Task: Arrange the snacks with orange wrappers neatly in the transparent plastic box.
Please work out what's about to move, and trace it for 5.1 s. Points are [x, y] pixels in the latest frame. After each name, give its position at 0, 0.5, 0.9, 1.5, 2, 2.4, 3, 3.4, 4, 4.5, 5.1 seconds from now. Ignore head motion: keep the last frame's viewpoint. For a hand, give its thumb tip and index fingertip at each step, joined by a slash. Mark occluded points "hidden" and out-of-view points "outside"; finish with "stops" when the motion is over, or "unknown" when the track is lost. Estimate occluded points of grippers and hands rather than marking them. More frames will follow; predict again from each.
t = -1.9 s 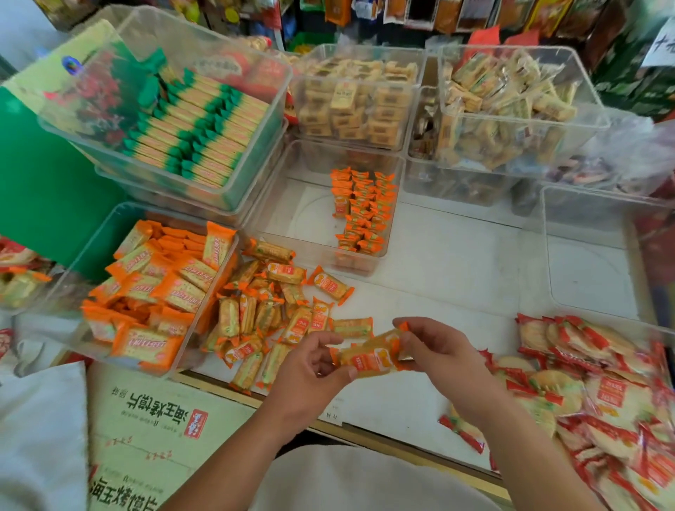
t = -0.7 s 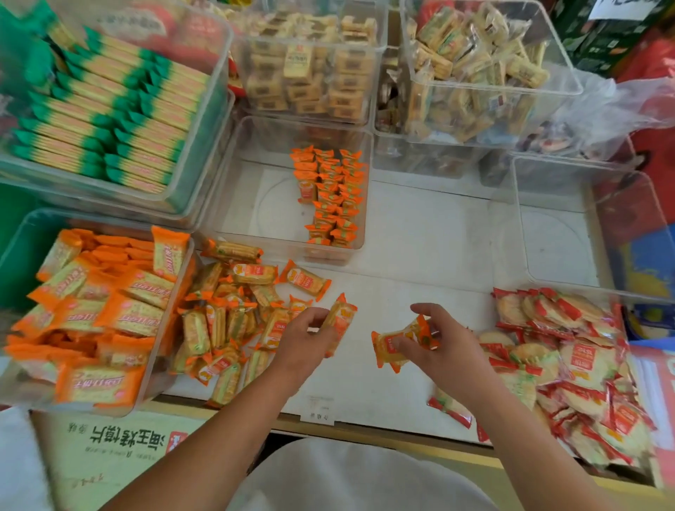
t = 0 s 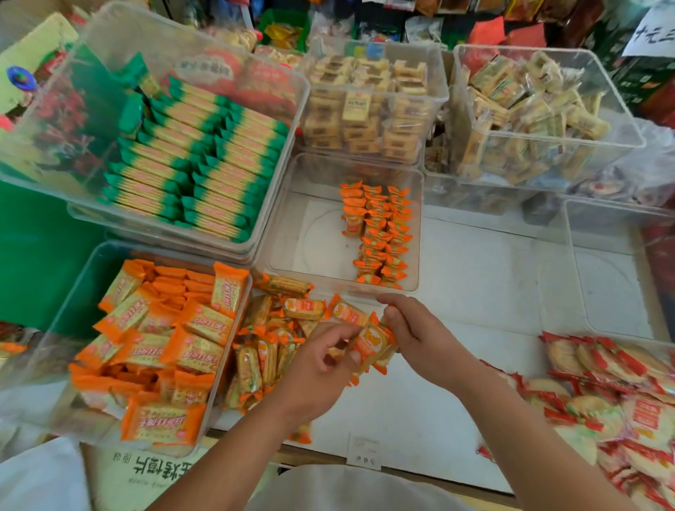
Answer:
orange-wrapped snack packets: [382, 342] [379, 280] [360, 242] [341, 238] [351, 230] [357, 226] stops
orange-wrapped snack packet: [367, 346] [370, 298] [350, 247] [340, 248] [349, 243] [353, 241] [352, 249] stops
orange-wrapped snack packet: [347, 313] [347, 313] [347, 313] [347, 313] [347, 313] [347, 313] [347, 313] [360, 323] [393, 360] [401, 369] [419, 408]
orange-wrapped snack packet: [302, 309] [302, 309] [302, 309] [302, 309] [302, 309] [302, 309] [302, 309] [312, 309] [341, 323] [375, 369] [420, 423]
left hand: [358, 347]/[368, 324] [372, 295]/[379, 270] [364, 264]/[349, 227] [330, 249]/[313, 233] [355, 253]/[346, 240] [358, 253]/[355, 237] [308, 309]/[311, 299] [301, 326]/[305, 298] [349, 343]/[339, 330] [393, 387]/[380, 369] [424, 422]/[396, 374]
right hand: [388, 304]/[373, 296] [363, 274]/[364, 249] [362, 255]/[355, 227] [339, 252]/[337, 222] [358, 232]/[359, 209] [381, 225]/[382, 214] [344, 316]/[347, 306] [363, 348]/[365, 334] [393, 361]/[397, 352] [411, 367]/[401, 362] [428, 404]/[415, 403]

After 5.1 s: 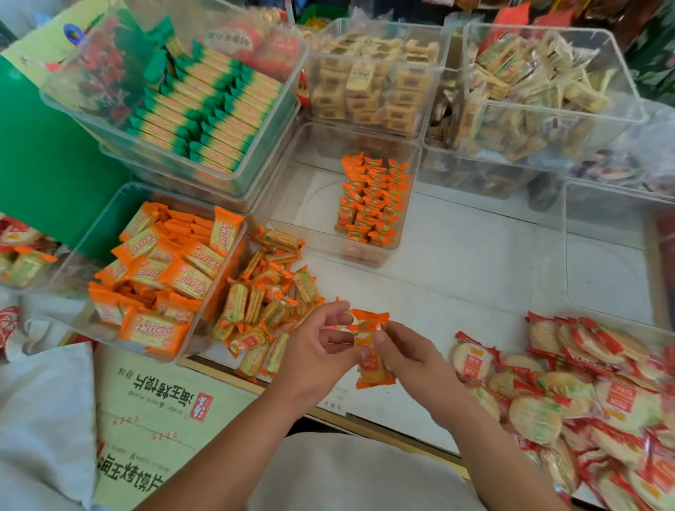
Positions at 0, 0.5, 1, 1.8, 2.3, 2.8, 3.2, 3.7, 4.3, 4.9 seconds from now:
orange-wrapped snack packet: [374, 346] [390, 343] [399, 327] [365, 274] [341, 210] [335, 186] [337, 221] [341, 214] stops
orange-wrapped snack packet: [371, 356] [386, 347] [392, 332] [356, 279] [337, 214] [330, 191] [336, 230] [338, 223] [343, 225] [343, 225]
orange-wrapped snack packet: [329, 322] [329, 322] [339, 320] [345, 276] [336, 221] [326, 199] [335, 239] [334, 233] [340, 234] [340, 234]
orange-wrapped snack packet: hidden hidden hidden [319, 272] [319, 272] [319, 272] [319, 272] [319, 272] [319, 272] [343, 291]
left hand: [369, 349]/[353, 307] [379, 339]/[389, 321] [337, 329]/[330, 307] [343, 278]/[352, 262] [329, 226]/[319, 193] [324, 206]/[323, 175] [317, 220]/[320, 211] [341, 211]/[339, 223] [326, 202]/[326, 204] [299, 314]/[305, 303]
right hand: [376, 333]/[365, 333] [382, 329]/[385, 320] [392, 311]/[400, 304] [365, 244]/[372, 233] [324, 208]/[337, 187] [325, 197]/[332, 173] [332, 238]/[337, 211] [359, 203]/[363, 198] [351, 219]/[351, 217] [338, 314]/[344, 304]

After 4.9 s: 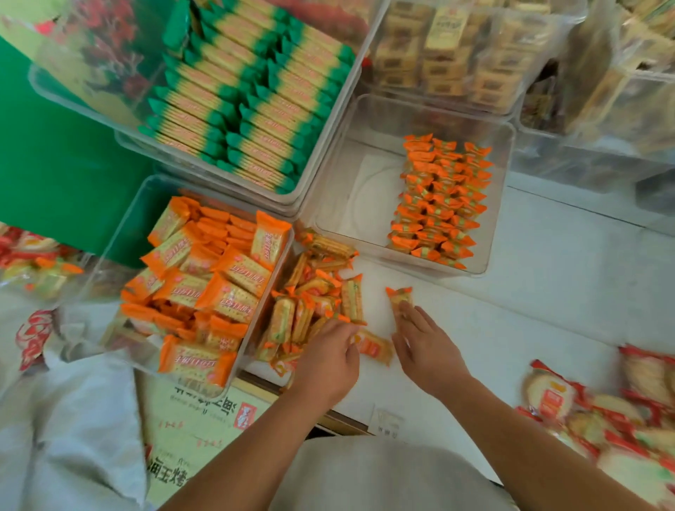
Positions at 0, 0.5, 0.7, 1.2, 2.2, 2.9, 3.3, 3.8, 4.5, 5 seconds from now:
orange-wrapped snack packet: [402, 307] [433, 354] [443, 370] [434, 370] [369, 365] [427, 355] [448, 327] [458, 292] [439, 224] [424, 171]
orange-wrapped snack packet: [371, 346] [384, 362] [391, 361] [415, 396] [355, 371] [413, 358] [435, 326] [445, 296] [436, 231] [420, 176]
orange-wrapped snack packet: hidden hidden hidden [290, 360] [285, 319] [359, 333] [424, 337] [416, 328] [433, 238] [414, 181]
left hand: [355, 342]/[361, 325] [372, 368]/[368, 340] [386, 379]/[379, 358] [416, 398]/[409, 352] [308, 348]/[287, 313] [367, 350]/[351, 332] [431, 357]/[422, 344] [425, 342]/[418, 280] [448, 244]/[450, 203] [427, 185]/[407, 152]
right hand: [399, 339]/[402, 322] [426, 371]/[442, 365] [444, 374]/[455, 363] [445, 383]/[432, 362] [349, 370]/[364, 356] [410, 357]/[421, 340] [447, 325]/[448, 306] [449, 300]/[456, 260] [443, 226]/[461, 197] [423, 181]/[423, 145]

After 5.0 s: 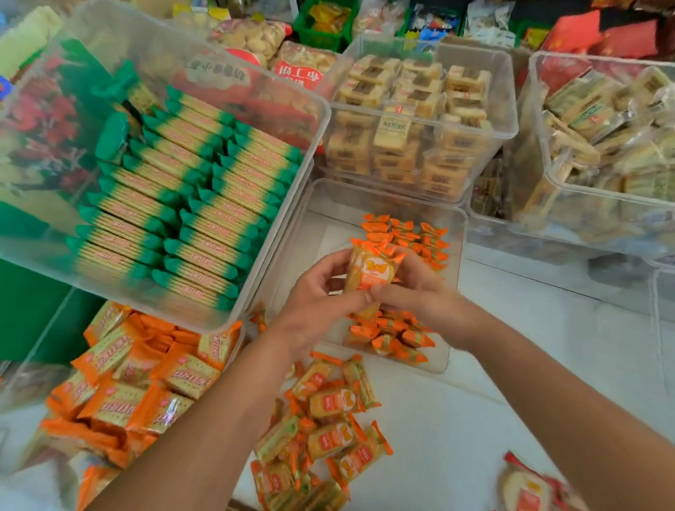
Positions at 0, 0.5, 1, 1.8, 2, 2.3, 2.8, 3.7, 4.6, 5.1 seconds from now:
orange-wrapped snack packet: [377, 271] [354, 221] [346, 225] [361, 218] [358, 219] [358, 219] [358, 219] hidden hidden hidden
orange-wrapped snack packet: [372, 276] [351, 228] [345, 235] [359, 230] [358, 230] [358, 230] [358, 230] hidden hidden hidden
orange-wrapped snack packet: [367, 281] [346, 236] [345, 247] [359, 245] stops
orange-wrapped snack packet: [360, 455] [360, 455] [360, 455] [360, 455] [360, 455] [360, 455] [355, 457] [391, 496] [438, 504] [357, 495]
orange-wrapped snack packet: [325, 498] [325, 498] [325, 498] [325, 498] [325, 498] [325, 498] [325, 498] outside outside [350, 510]
left hand: [376, 297]/[359, 253] [341, 254]/[327, 219] [352, 258]/[346, 240] [358, 253]/[359, 230] [350, 254]/[346, 234] [350, 275]/[342, 261] [298, 501]/[301, 489] outside outside outside
right hand: [373, 289]/[373, 248] [340, 247]/[344, 208] [343, 246]/[343, 209] [396, 238]/[395, 227] [397, 242]/[396, 230] [382, 276]/[383, 265] [363, 469]/[367, 443] outside outside outside/[348, 509]

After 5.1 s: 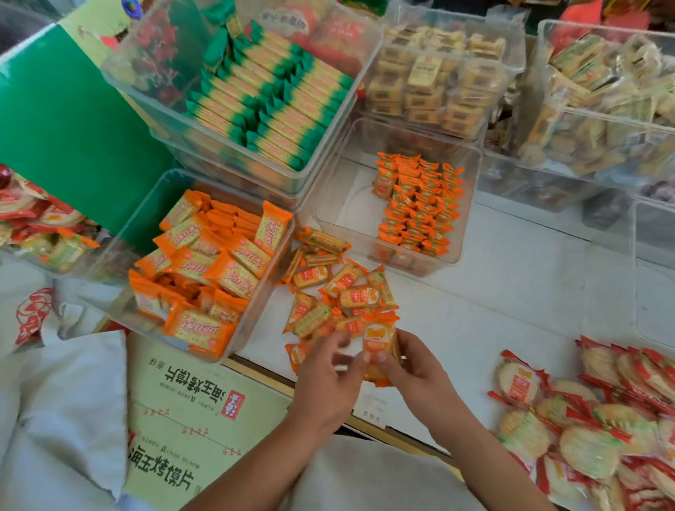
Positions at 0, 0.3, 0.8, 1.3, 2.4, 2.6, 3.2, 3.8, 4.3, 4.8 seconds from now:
orange-wrapped snack packet: [383, 339] [361, 328] [374, 328] [385, 304] [404, 169] [400, 155] [378, 177] [388, 168] [387, 167] hidden
orange-wrapped snack packet: [378, 346] [361, 336] [374, 337] [376, 310] [399, 182] [396, 170] [376, 188] [386, 179] [385, 175] hidden
orange-wrapped snack packet: [308, 350] [308, 350] [306, 349] [350, 334] [393, 200] [390, 189] [372, 210] [379, 203] [376, 208] [376, 208]
orange-wrapped snack packet: [359, 297] [359, 297] [359, 297] [359, 297] [359, 297] [359, 297] [359, 297] [359, 297] [359, 297] [380, 303]
left hand: [368, 351]/[360, 331] [351, 360]/[362, 343] [302, 360]/[295, 340] [352, 339]/[350, 320] [397, 208]/[387, 176] [393, 198]/[384, 164] [367, 214]/[353, 198] [381, 210]/[380, 201] [354, 224]/[355, 213] [303, 336]/[302, 325]
right hand: [378, 351]/[379, 333] [357, 341]/[362, 325] [371, 333]/[378, 322] [377, 317]/[386, 283] [396, 196]/[409, 160] [394, 192]/[392, 156] [368, 208]/[381, 181] [407, 186]/[411, 175] [380, 264]/[379, 257] [374, 326]/[369, 303]

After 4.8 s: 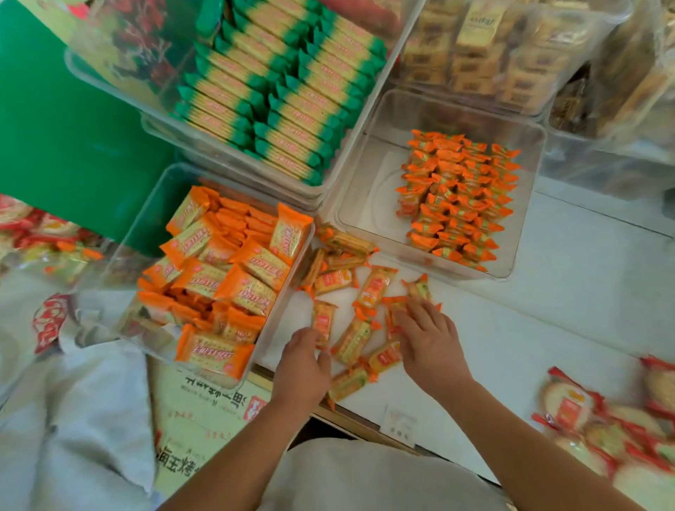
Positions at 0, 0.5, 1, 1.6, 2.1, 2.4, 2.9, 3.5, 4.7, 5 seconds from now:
orange-wrapped snack packet: [322, 321] [323, 325] [436, 400] [484, 437] [487, 422] [481, 367] [418, 269] [415, 195] [395, 209] hidden
orange-wrapped snack packet: [411, 314] [447, 344] [479, 375] [485, 410] [497, 403] [492, 354] [427, 257] [419, 185] [406, 199] hidden
orange-wrapped snack packet: [384, 357] [384, 357] [384, 357] [384, 357] [403, 357] [447, 353] [408, 280] [407, 212] [393, 227] hidden
orange-wrapped snack packet: [333, 280] [333, 280] [333, 280] [333, 280] [333, 280] [333, 280] [333, 280] hidden [371, 256] [390, 225]
left hand: [327, 352]/[324, 338] [328, 339]/[318, 329] [437, 413]/[423, 380] [467, 424]/[469, 391] [400, 375]/[396, 356] [457, 388]/[451, 352] [425, 299]/[424, 262] [380, 220]/[376, 197] [367, 239]/[370, 221] [379, 203]/[395, 187]
right hand: [405, 341]/[399, 315] [447, 347]/[454, 342] [479, 381]/[495, 359] [476, 425]/[483, 378] [496, 399]/[515, 372] [491, 351]/[505, 324] [412, 264]/[423, 232] [401, 207]/[421, 168] [400, 212]/[399, 188] [403, 207]/[399, 179]

